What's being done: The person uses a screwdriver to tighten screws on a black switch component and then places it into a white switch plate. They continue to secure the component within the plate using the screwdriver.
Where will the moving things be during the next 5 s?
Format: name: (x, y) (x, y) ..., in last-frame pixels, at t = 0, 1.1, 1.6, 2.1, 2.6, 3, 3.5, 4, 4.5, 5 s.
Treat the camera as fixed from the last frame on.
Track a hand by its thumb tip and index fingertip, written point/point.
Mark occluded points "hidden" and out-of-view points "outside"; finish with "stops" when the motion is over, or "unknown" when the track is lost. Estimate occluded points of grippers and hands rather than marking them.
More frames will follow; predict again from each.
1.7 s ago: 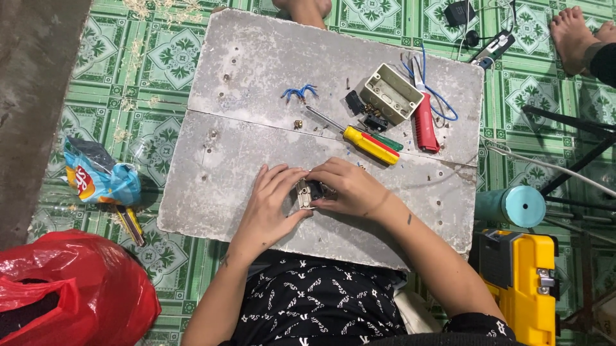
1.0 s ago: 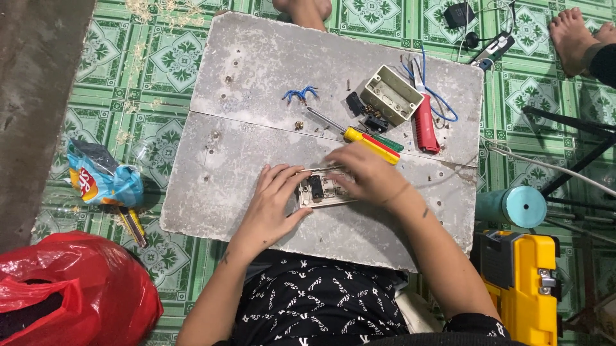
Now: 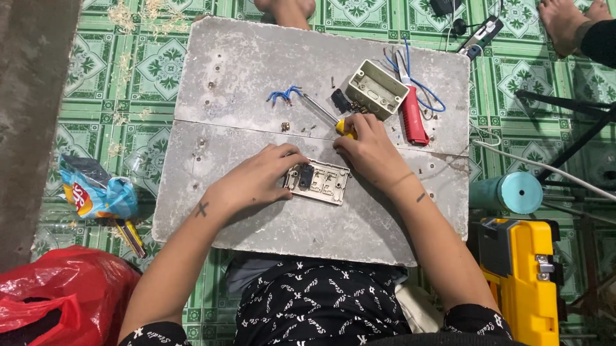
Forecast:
white switch plate: (317, 181) (323, 161) (323, 161) (324, 162) (322, 155) (322, 155) (324, 155) (329, 146) stops
black switch component: (305, 176) (317, 158) (316, 158) (316, 158) (312, 154) (313, 153) (312, 153) hidden hidden hidden
left hand: (287, 200)/(302, 164) (313, 175)/(316, 145) (310, 172)/(315, 145) (314, 180)/(315, 145) (298, 175)/(314, 143) (302, 173)/(316, 141) (301, 169)/(316, 142) (313, 153)/(316, 156) (314, 162)/(313, 163) (311, 153)/(313, 154)
right hand: (336, 147)/(340, 144) (327, 169)/(325, 161) (331, 166)/(327, 156) (335, 163)/(332, 156) (356, 144)/(354, 138) (352, 146)/(350, 138) (354, 145)/(350, 139) (357, 151)/(356, 146) (361, 152)/(359, 146) (356, 147)/(354, 143)

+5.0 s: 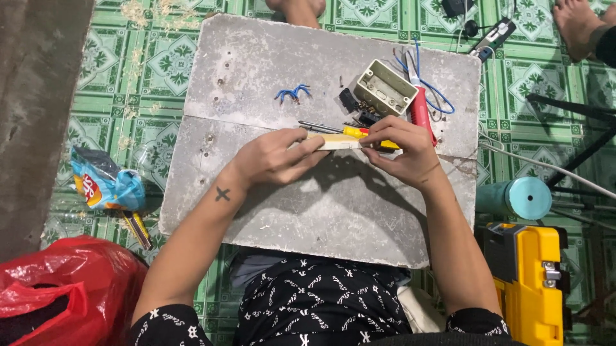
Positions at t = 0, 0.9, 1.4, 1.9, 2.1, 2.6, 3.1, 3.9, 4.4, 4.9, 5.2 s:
white switch plate: (334, 142) (322, 150) (320, 157) (319, 159) (318, 160) (318, 160) (318, 161) (315, 164) (327, 160) stops
black switch component: hidden (312, 147) (308, 154) (307, 157) (306, 157) (304, 157) (304, 158) (313, 166) (326, 159) stops
left hand: (316, 151)/(319, 152) (302, 163)/(312, 137) (297, 169)/(304, 143) (296, 176)/(302, 148) (297, 176)/(300, 149) (297, 175)/(299, 149) (297, 175)/(299, 149) (298, 187)/(319, 140) (320, 182)/(328, 137) (318, 183)/(327, 143) (314, 183)/(328, 148)
right hand: (362, 146)/(361, 142) (343, 153)/(340, 139) (334, 181)/(330, 146) (336, 181)/(330, 148) (337, 181)/(330, 148) (336, 181)/(329, 150) (334, 187)/(328, 149) (317, 176)/(314, 157) (329, 174)/(334, 162) (329, 172)/(338, 163) (327, 172)/(331, 162)

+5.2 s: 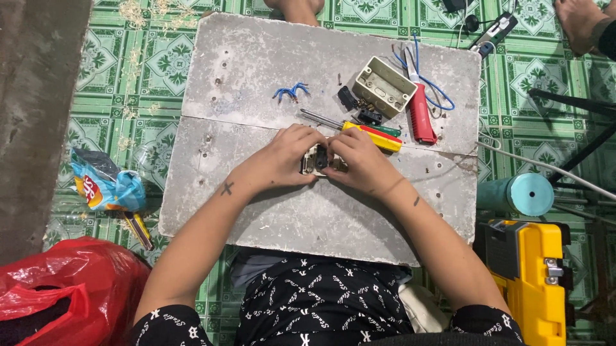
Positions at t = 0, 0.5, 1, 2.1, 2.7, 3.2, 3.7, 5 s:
left hand: (314, 181)/(327, 146) (319, 180)/(326, 147) (313, 176)/(321, 143) (321, 178)/(328, 144) (321, 177)/(327, 145) (321, 177)/(326, 144) (328, 166)/(331, 147) (331, 162)/(329, 163)
right hand: (326, 170)/(331, 159) (363, 137)/(366, 136) (402, 158)/(397, 155) (399, 164)/(402, 164) (419, 142)/(414, 137) (410, 140)/(408, 133) (368, 146)/(365, 140) (330, 162)/(331, 161)

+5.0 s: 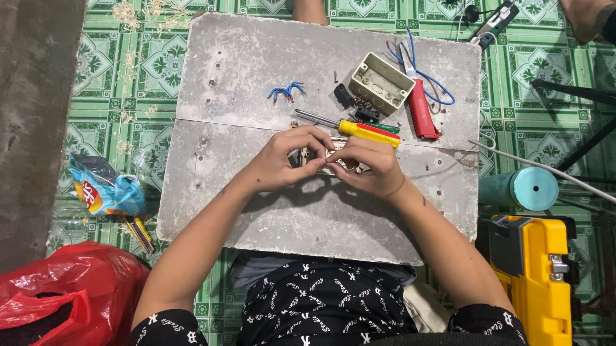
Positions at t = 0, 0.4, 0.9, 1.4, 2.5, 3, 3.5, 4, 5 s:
left hand: (327, 162)/(325, 163) (328, 163)/(324, 164) (327, 163)/(325, 165) (316, 164)/(318, 148) (313, 169)/(322, 148) stops
right hand: (327, 162)/(328, 160) (328, 163)/(329, 161) (328, 163)/(330, 162) (329, 167)/(327, 161) (329, 167)/(325, 162) (331, 168)/(326, 163) (330, 168)/(327, 162) (348, 160)/(345, 155) (402, 159)/(403, 158)

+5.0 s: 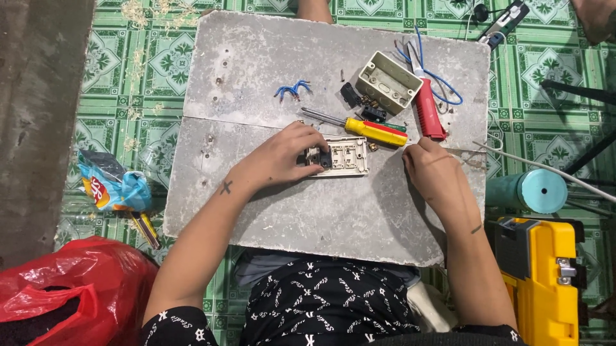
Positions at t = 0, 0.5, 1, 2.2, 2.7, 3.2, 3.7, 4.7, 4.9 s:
left hand: (321, 171)/(324, 151) (322, 176)/(326, 152) (344, 178)/(347, 169) (345, 175)/(345, 175) (346, 173)/(345, 174) (340, 168)/(340, 166) (319, 173)/(330, 150) stops
right hand: (407, 160)/(408, 158) (400, 158)/(402, 152) (352, 179)/(349, 174) (349, 175)/(347, 172) (349, 175)/(348, 174) (352, 170)/(352, 169) (337, 169)/(341, 167) stops

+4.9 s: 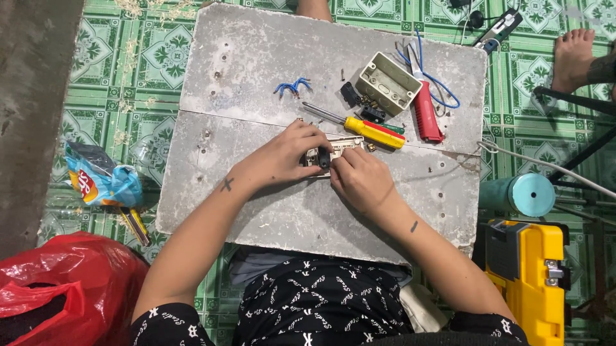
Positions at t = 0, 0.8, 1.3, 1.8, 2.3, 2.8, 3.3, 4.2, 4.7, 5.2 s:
left hand: (317, 172)/(327, 152) (320, 174)/(328, 153) (323, 172)/(328, 148) (325, 175)/(331, 151) (323, 173)/(328, 150) (323, 173)/(330, 150) (322, 172)/(329, 150) (323, 172)/(329, 151) (323, 174)/(330, 150) (299, 126)/(308, 116)

